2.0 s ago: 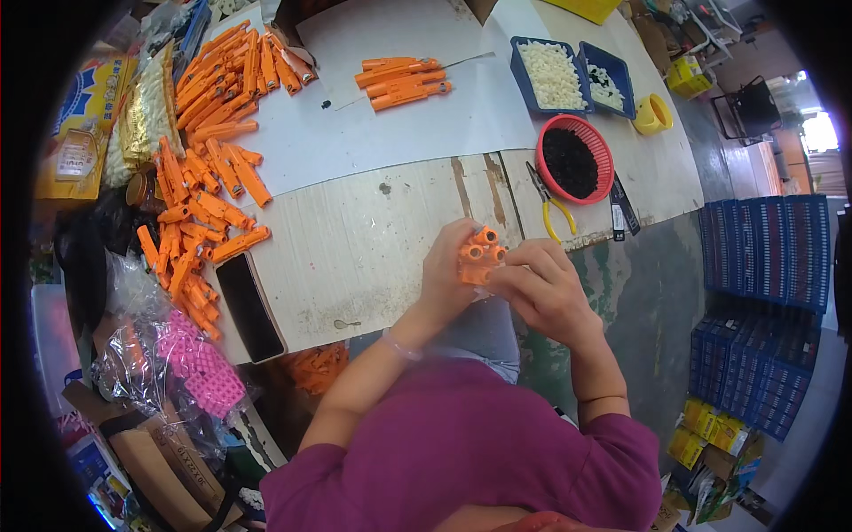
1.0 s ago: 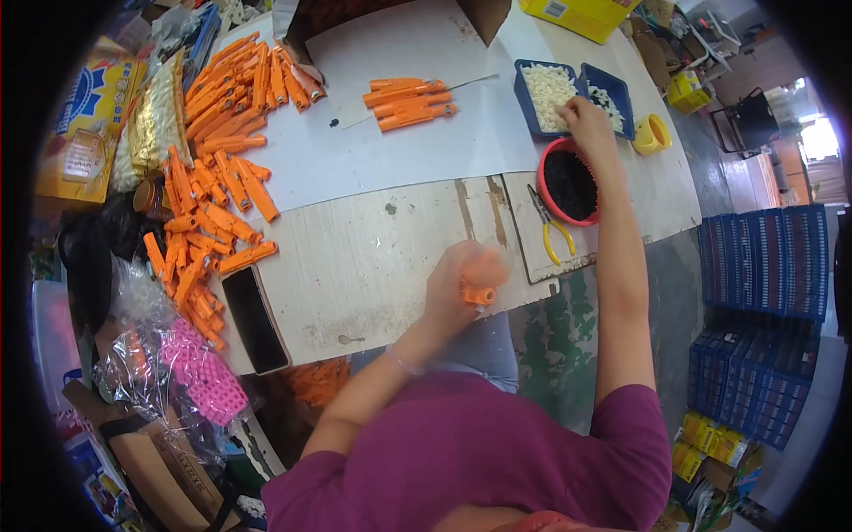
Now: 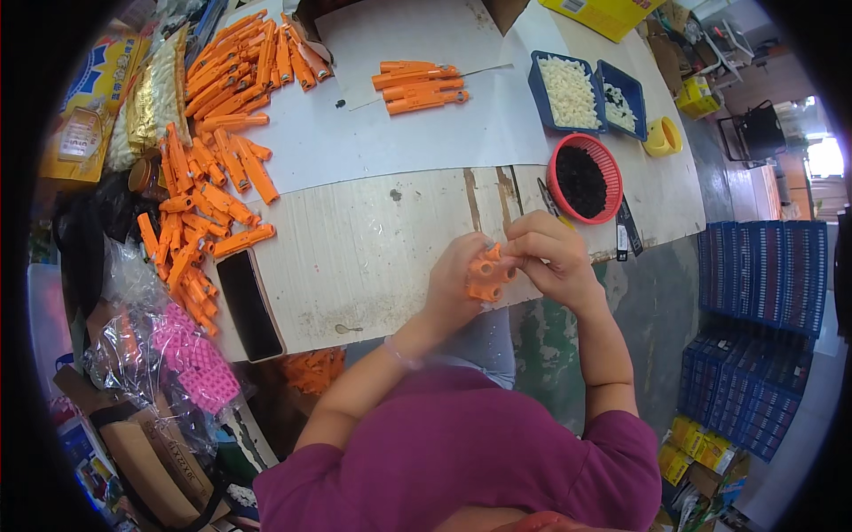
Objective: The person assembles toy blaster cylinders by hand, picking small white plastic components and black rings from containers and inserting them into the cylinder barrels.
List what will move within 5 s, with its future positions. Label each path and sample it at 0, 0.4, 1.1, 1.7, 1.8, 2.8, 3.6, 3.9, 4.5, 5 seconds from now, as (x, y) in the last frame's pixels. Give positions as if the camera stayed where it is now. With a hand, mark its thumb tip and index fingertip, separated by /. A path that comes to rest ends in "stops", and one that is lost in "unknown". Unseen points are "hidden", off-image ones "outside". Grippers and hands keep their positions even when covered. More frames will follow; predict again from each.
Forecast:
bunch of orange plastic barrels: (489, 273) (491, 276) (485, 272) (486, 273) (486, 271) (490, 278) (468, 268) (465, 269) (479, 271) (478, 270)
left hand: (497, 281)/(485, 239) (502, 287)/(487, 244) (490, 271)/(481, 241) (492, 273)/(483, 242) (491, 272)/(482, 240) (499, 291)/(486, 246) (480, 272)/(468, 237) (479, 273)/(468, 238) (487, 273)/(480, 238) (488, 271)/(478, 237)
right hand: (508, 261)/(508, 250) (527, 274)/(524, 264) (557, 113)/(563, 116) (579, 124)/(579, 118) (573, 134)/(572, 128) (532, 292)/(529, 285) (653, 504)/(642, 487) (643, 487)/(626, 468) (637, 495)/(602, 480) (455, 516)/(442, 496)

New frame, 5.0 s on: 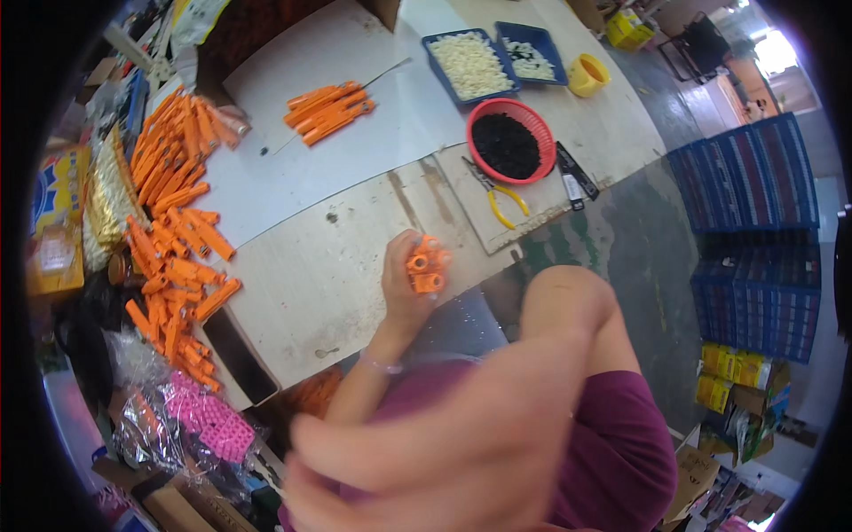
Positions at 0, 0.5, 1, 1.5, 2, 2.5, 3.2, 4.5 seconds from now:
bunch of orange plastic barrels: (426, 266) (439, 263) (436, 266) (437, 275) (421, 274) (409, 280) (434, 261) (439, 264)
left hand: (439, 263)/(413, 234) (439, 261)/(417, 238) (443, 260)/(420, 237) (455, 276)/(423, 239) (451, 276)/(424, 239) (439, 269)/(414, 239) (437, 259)/(416, 236) (463, 275)/(419, 236)
right hand: (374, 505)/(355, 486) (613, 88)/(596, 61) (469, 84)/(476, 84) (441, 254)/(415, 244) (422, 279)/(416, 268) (430, 276)/(422, 263) (465, 79)/(478, 80) (450, 286)/(446, 278)

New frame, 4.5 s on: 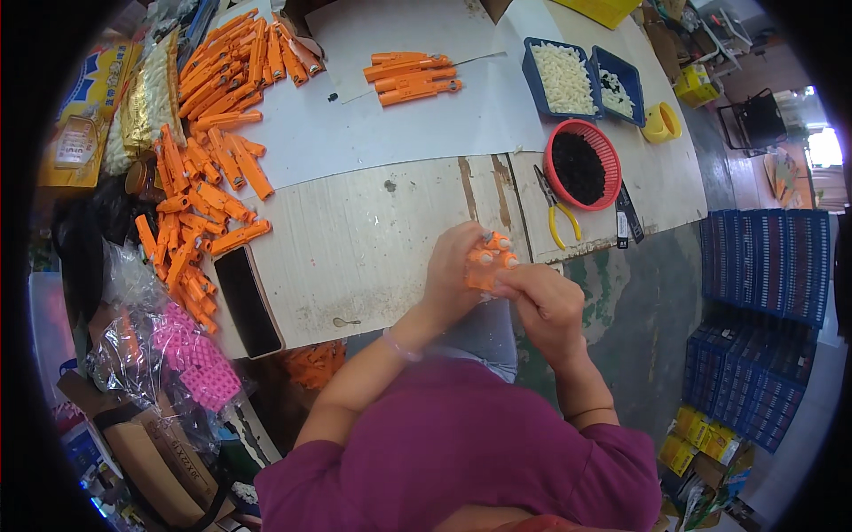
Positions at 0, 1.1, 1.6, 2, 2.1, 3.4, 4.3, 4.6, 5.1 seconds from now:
bunch of orange plastic barrels: (489, 262) (478, 144) (434, 109) stops
bunch of orange plastic barrels: (284, 52) (284, 52) (284, 52) (288, 38) (290, 38) (450, 267) (502, 269) stops
left hand: (508, 280)/(482, 229) (460, 164)/(469, 125) (356, 53)/(329, 22) (321, 52)/(269, 31) (321, 56)/(273, 31) (477, 272)/(458, 237) (512, 272)/(498, 237) stops
right hand: (504, 288)/(505, 279) (511, 257)/(521, 261) (518, 252)/(525, 256) (487, 255)/(496, 259) (488, 254)/(497, 257) (520, 241)/(545, 199) (556, 215)/(561, 207) (533, 254)/(536, 238) (546, 247)/(537, 240)

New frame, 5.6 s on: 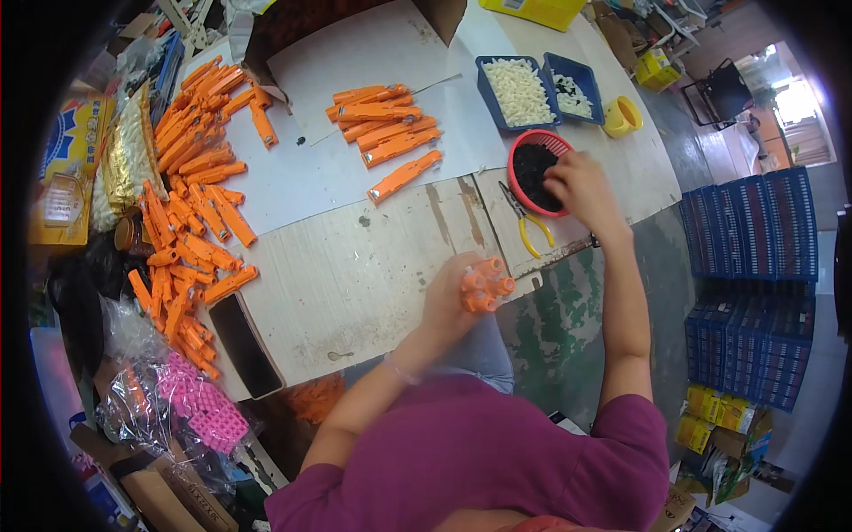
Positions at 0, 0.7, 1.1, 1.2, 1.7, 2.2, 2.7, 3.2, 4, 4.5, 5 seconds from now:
right hand: (553, 181)/(552, 173) (546, 184)/(550, 178) (530, 268)/(530, 258) (524, 281)/(525, 273) (511, 292)/(518, 283) (508, 292)/(516, 278) (539, 191)/(546, 187) (534, 194)/(544, 188) (504, 281)/(497, 269) (491, 290)/(480, 273) (498, 280)/(498, 264)

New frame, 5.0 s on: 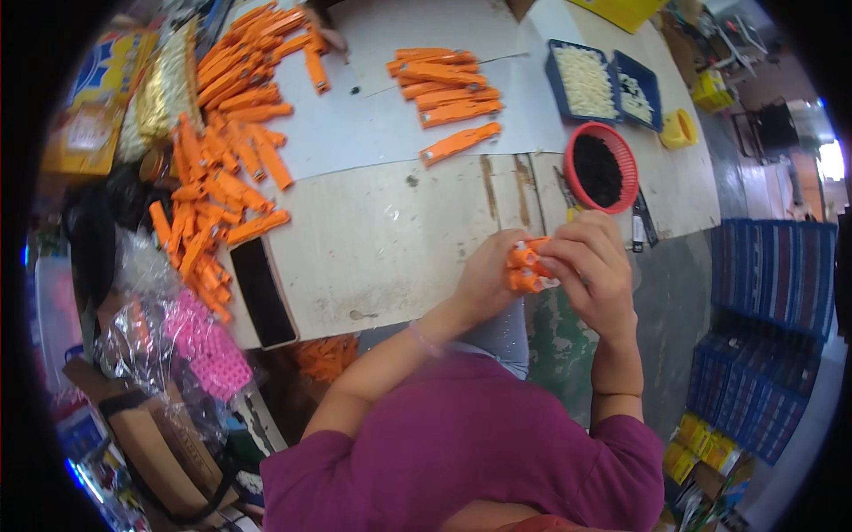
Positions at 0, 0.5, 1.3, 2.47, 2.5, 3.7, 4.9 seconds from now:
right hand: (544, 264)/(549, 247) (615, 186)/(620, 180) (557, 271)/(563, 261) (532, 293)/(540, 285) stops

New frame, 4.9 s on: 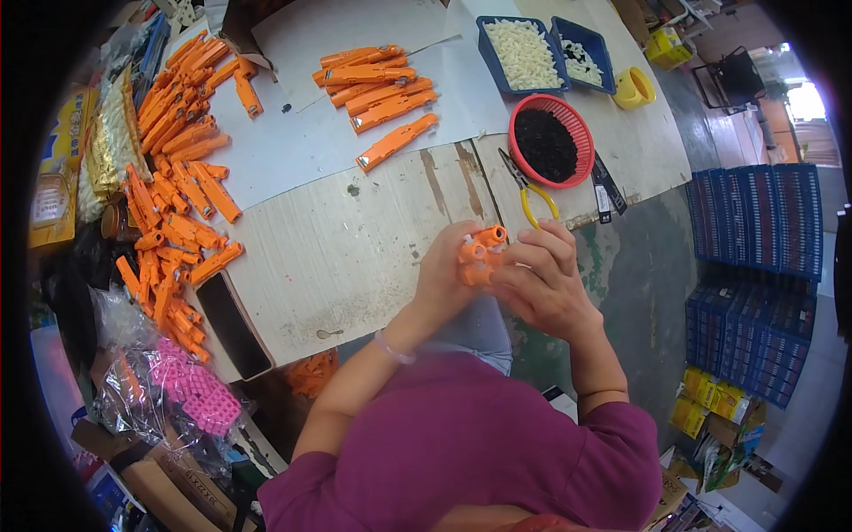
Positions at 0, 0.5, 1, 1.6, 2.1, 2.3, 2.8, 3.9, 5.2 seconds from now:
bunch of orange plastic barrels: (482, 255) (483, 256) (484, 255) (480, 254) (481, 253) (479, 257) (487, 254) (483, 233) (488, 259)
left hand: (491, 267)/(476, 228) (491, 265)/(477, 229) (492, 266)/(475, 226) (485, 263)/(471, 227) (487, 262)/(472, 226) (493, 265)/(476, 224) (496, 269)/(476, 224) (489, 247)/(470, 211) (503, 271)/(482, 228)
right hand: (492, 287)/(498, 275) (493, 286)/(500, 277) (539, 235)/(548, 219) (538, 160)/(544, 157) (546, 177)/(543, 168) (509, 241)/(507, 231) (533, 243)/(541, 237) (417, 326)/(408, 314) (508, 267)/(495, 252)

